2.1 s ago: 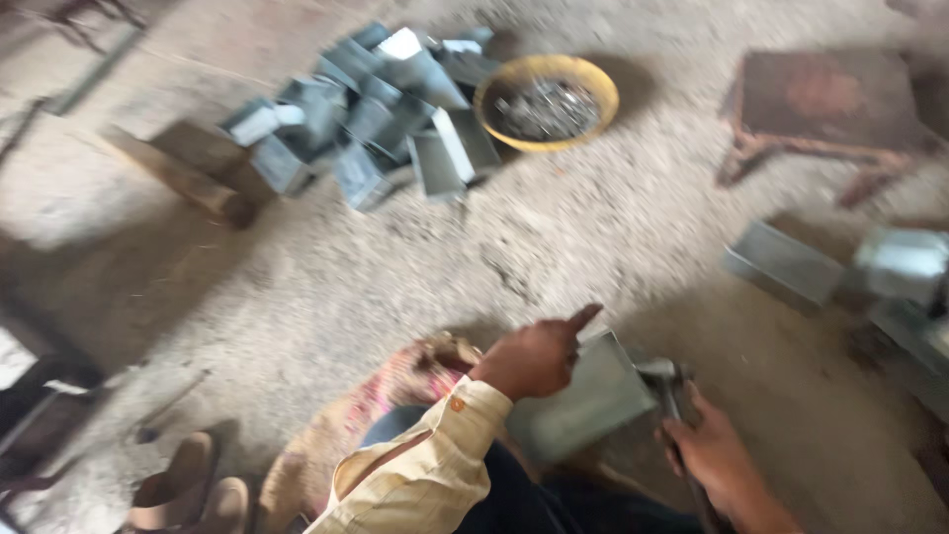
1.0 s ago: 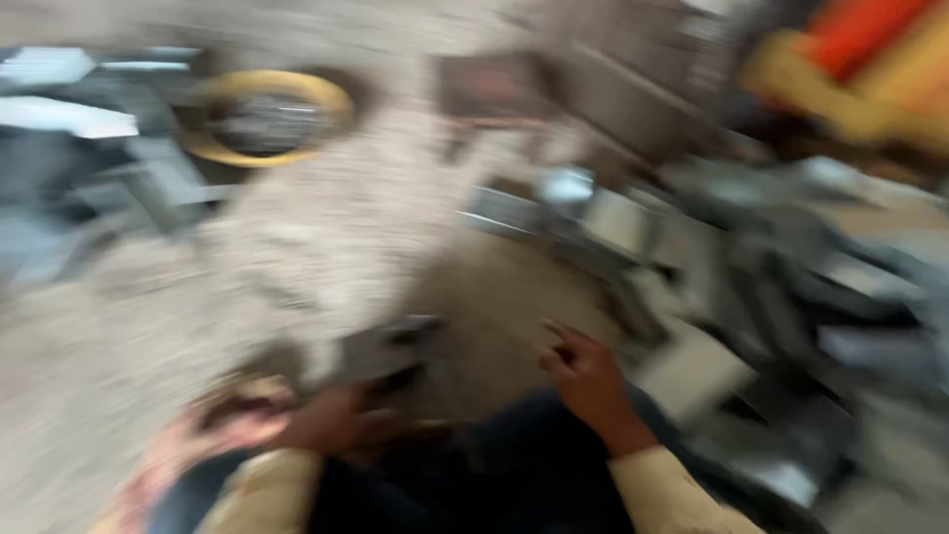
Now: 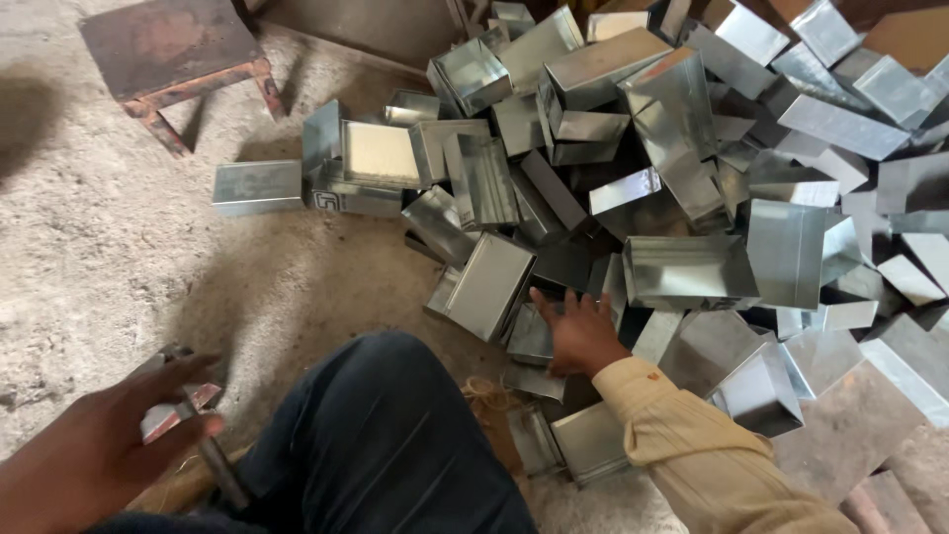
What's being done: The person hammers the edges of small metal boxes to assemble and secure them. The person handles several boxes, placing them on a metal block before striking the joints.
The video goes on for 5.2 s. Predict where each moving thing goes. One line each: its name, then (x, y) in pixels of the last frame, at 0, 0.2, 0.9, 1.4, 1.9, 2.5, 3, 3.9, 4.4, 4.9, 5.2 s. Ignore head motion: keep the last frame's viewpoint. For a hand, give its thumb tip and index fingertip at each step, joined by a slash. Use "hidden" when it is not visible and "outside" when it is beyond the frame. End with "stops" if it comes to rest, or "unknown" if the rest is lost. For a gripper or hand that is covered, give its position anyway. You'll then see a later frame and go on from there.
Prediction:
ball-peen hammer: (200, 430) (200, 430) (200, 430) (200, 430) (226, 406) (127, 334) outside (146, 338) (48, 354) (102, 370) (121, 350)
open galvanized metal box: (540, 335) (541, 340) (82, 446) (103, 522) outside outside (49, 447) (69, 445) (92, 442) stops
left hand: (214, 426)/(202, 374) (228, 447)/(219, 386) (169, 457)/(192, 410) (55, 523)/(106, 509) outside/(73, 526) outside (63, 434)/(84, 409) (71, 425)/(87, 414) (143, 485)/(98, 389) (138, 477)/(101, 386) (136, 481)/(98, 389)
right hand: (551, 376)/(534, 289) (558, 371)/(537, 287) (181, 501)/(206, 347) (233, 404)/(256, 386) (257, 416)/(252, 422) (140, 375)/(138, 351) (16, 334)/(61, 281) (174, 370)/(179, 326) (105, 378)/(97, 332) (132, 385)/(140, 349) (159, 376)/(165, 344)

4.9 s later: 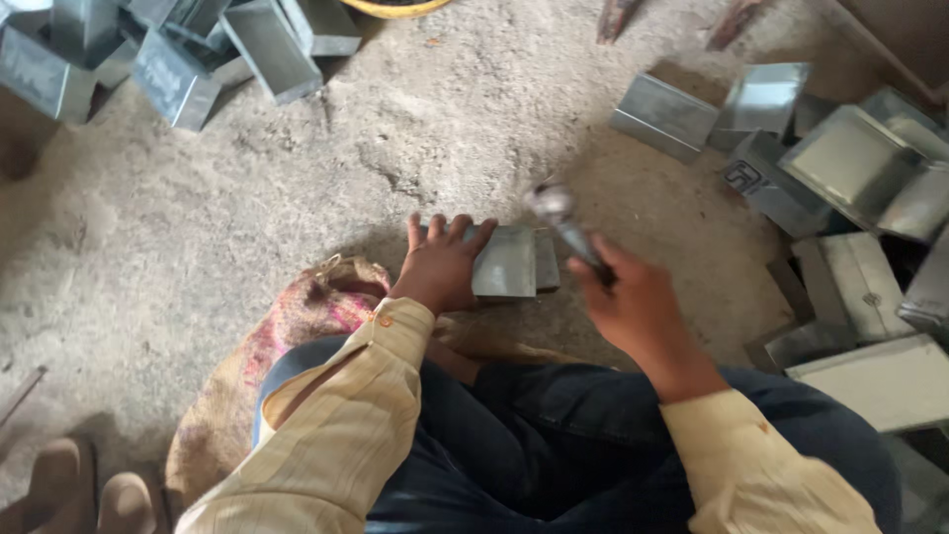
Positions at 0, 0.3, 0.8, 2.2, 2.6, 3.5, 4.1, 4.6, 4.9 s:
ball-peen hammer: (574, 237) (583, 225) (609, 236) (593, 245) (630, 242) (696, 179) (700, 184) (623, 235) (657, 212)
open galvanized metal box: (486, 261) (485, 260) (476, 250) (444, 279) (483, 259) (477, 252) (486, 254) (495, 260) (497, 255)
left hand: (476, 304)/(496, 218) (471, 305)/(490, 218) (465, 303)/(473, 208) (459, 259)/(430, 233) (471, 288)/(476, 196) (466, 247)/(480, 231) (475, 250)/(488, 232) (482, 225)/(488, 211) (489, 314)/(490, 212)
right hand: (572, 259)/(585, 230) (582, 262)/(590, 233) (603, 269)/(613, 246) (586, 281)/(587, 293) (617, 262)/(609, 260) (686, 237)/(732, 174) (664, 248)/(697, 194) (618, 273)/(634, 236) (638, 259)/(665, 213)

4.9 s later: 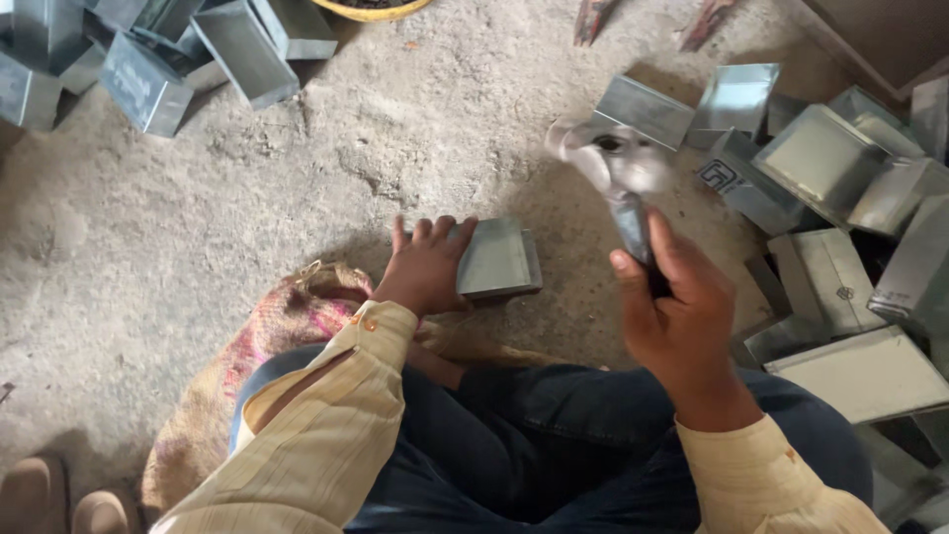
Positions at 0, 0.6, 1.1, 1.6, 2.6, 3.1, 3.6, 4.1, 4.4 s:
ball-peen hammer: (629, 212) (601, 243) (693, 215) (573, 241) (515, 293) stops
open galvanized metal box: (477, 258) (472, 253) (447, 282) (433, 274) hidden hidden hidden hidden hidden
open galvanized metal box: (644, 111) (644, 111) (644, 111) (644, 111) (644, 111) (644, 111) outside outside (337, 254)
left hand: (472, 318)/(469, 216) (460, 300)/(471, 214) (450, 293)/(419, 213) (438, 257)/(405, 231) (338, 191)/(303, 166) (435, 270)/(427, 249) (446, 264)/(439, 249) (438, 226)/(427, 205) (448, 240)/(450, 257)
right hand: (613, 259)/(637, 213) (600, 267)/(617, 244) (676, 258)/(686, 227) (575, 283)/(585, 244) (568, 282)/(588, 229) (635, 170)/(669, 117) (637, 127)/(665, 44) (606, 178)/(640, 136) (552, 263)/(529, 255)

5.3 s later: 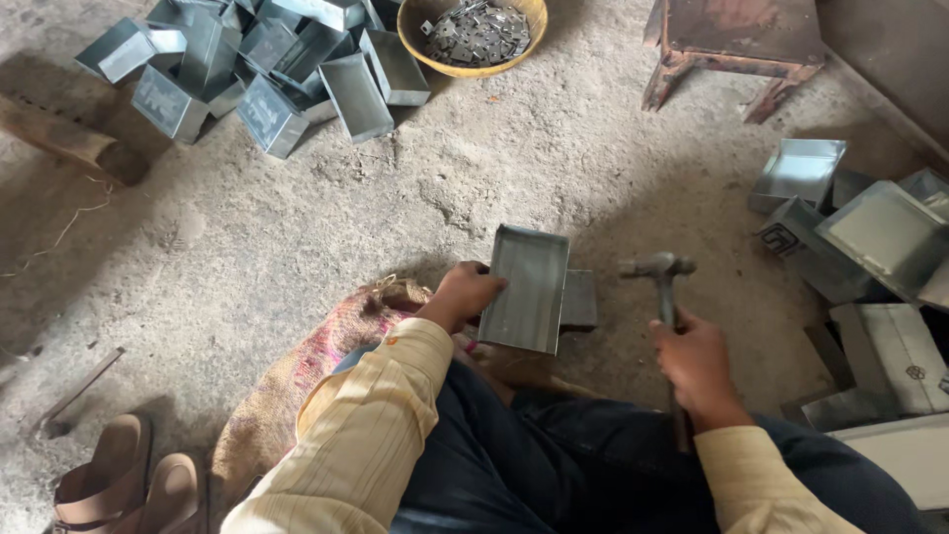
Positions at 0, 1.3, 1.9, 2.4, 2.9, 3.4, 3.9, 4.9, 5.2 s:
ball-peen hammer: (666, 301) (667, 274) (878, 253) (635, 277) (632, 285) (654, 289) (682, 276) (590, 277) (769, 209)
open galvanized metal box: (525, 289) (516, 242) (539, 277) (540, 275) (540, 274) (542, 272) (528, 272) (566, 279) (582, 279)
left hand: (503, 280)/(492, 279) (485, 243)/(477, 230) (526, 262)/(535, 255) (532, 259)/(535, 251) (530, 258)/(531, 252) (533, 259)/(536, 250) (508, 282)/(482, 209) (513, 282)/(510, 263) (515, 280)/(515, 262)
right hand: (649, 324)/(650, 327) (654, 297)/(670, 266) (755, 313)/(786, 286) (647, 308)/(664, 266) (639, 310)/(651, 286) (649, 308)/(652, 290) (679, 297)/(695, 271) (575, 296)/(593, 263) (650, 286)/(694, 233)

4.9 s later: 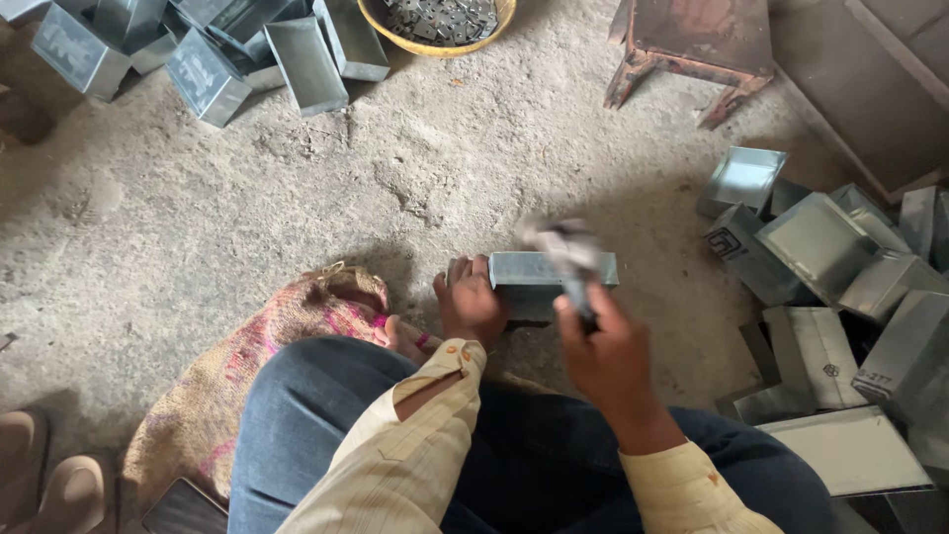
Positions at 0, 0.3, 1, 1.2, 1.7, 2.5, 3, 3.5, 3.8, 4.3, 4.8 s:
ball-peen hammer: (574, 282) (766, 226) (616, 215) (540, 276) (558, 296) (652, 287) outside (721, 245) (668, 261) (644, 277) (652, 279)
open galvanized metal box: (541, 282) (560, 282) (563, 278) (568, 284) (567, 283) (549, 277) (531, 277) (536, 278) (538, 280) (542, 283) (511, 274)
left hand: (488, 283)/(485, 264) (492, 281)/(491, 263) (497, 280)/(499, 261) (496, 280)/(498, 262) (494, 282)/(500, 266) (501, 269)/(485, 262) (526, 251)/(532, 245) (527, 249)/(534, 245) (535, 250)/(540, 248) (540, 252)/(541, 252) (492, 270)/(475, 210)
right hand: (562, 301)/(580, 269) (655, 297)/(700, 246) (597, 280)/(624, 226) (540, 312)/(546, 272) (562, 332)/(574, 289) (635, 313)/(653, 287) (920, 338)/(884, 337) (716, 301)/(741, 252) (673, 311)/(688, 273) (644, 309)/(658, 277) (648, 306)/(662, 285)

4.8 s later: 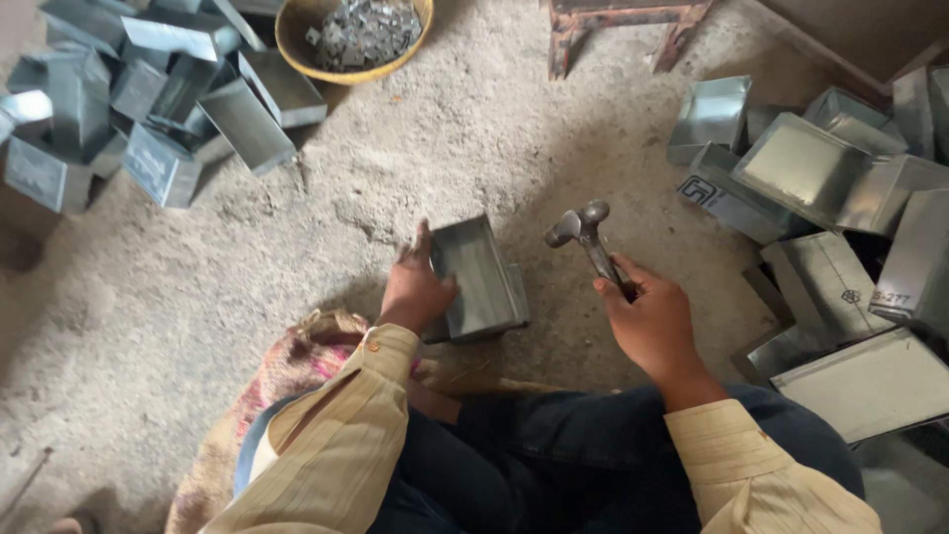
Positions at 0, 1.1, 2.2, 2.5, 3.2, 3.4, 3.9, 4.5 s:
ball-peen hammer: (598, 255) (529, 270) (570, 277) (569, 274) (536, 311) (547, 289) (588, 260) (562, 268)
open galvanized metal box: (472, 277) (447, 294) (450, 296) (458, 306) (441, 289) stops
left hand: (451, 277)/(422, 222) (419, 278)/(411, 272) (426, 275)/(439, 257) (462, 287)/(483, 252) (445, 289)/(468, 241) (443, 291)/(468, 243) (437, 286)/(456, 237) (437, 300)/(460, 238)
right hand: (597, 284)/(611, 258) (540, 300)/(553, 273) (577, 300)/(590, 275) (577, 296)/(592, 272) (542, 330)/(557, 311) (565, 321)/(578, 308) (580, 303)/(608, 264) (564, 297)/(583, 269)

